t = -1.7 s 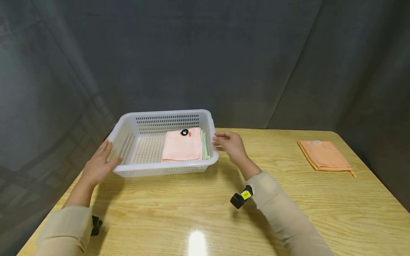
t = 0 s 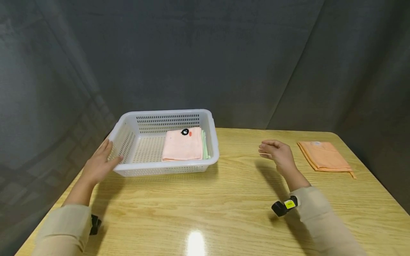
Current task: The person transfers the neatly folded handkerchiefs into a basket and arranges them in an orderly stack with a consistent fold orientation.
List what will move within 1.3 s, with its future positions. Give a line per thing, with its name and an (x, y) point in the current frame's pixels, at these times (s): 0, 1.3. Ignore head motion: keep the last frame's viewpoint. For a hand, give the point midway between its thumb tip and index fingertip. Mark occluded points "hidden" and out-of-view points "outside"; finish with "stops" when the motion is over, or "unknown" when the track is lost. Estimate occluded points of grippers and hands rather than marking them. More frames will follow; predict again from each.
right hand: (266, 144) (299, 155)

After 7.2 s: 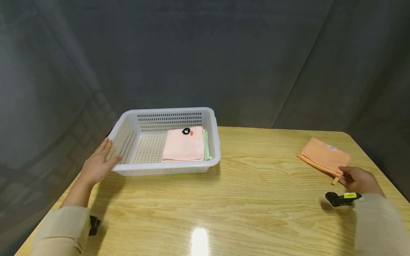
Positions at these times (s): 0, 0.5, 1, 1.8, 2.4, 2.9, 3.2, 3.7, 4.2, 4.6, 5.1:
folded orange handkerchief: hidden hidden (327, 154) (323, 146) (313, 142) (307, 139) (298, 136) (284, 134) (269, 132) (258, 129) (245, 127)

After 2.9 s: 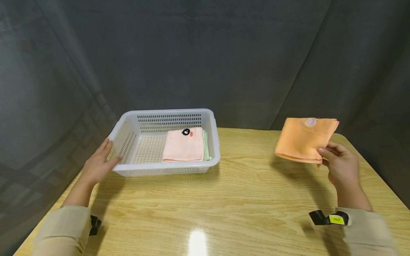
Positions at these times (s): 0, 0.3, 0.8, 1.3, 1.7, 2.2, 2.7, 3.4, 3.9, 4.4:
folded orange handkerchief: (305, 139) (295, 137) (282, 135) (267, 133) (256, 130) (244, 128) (229, 128) (210, 130) (197, 131) hidden
right hand: (326, 147) (317, 145) (301, 141) (284, 138) (275, 134) (263, 131) (246, 130) (225, 133) (211, 132) unknown

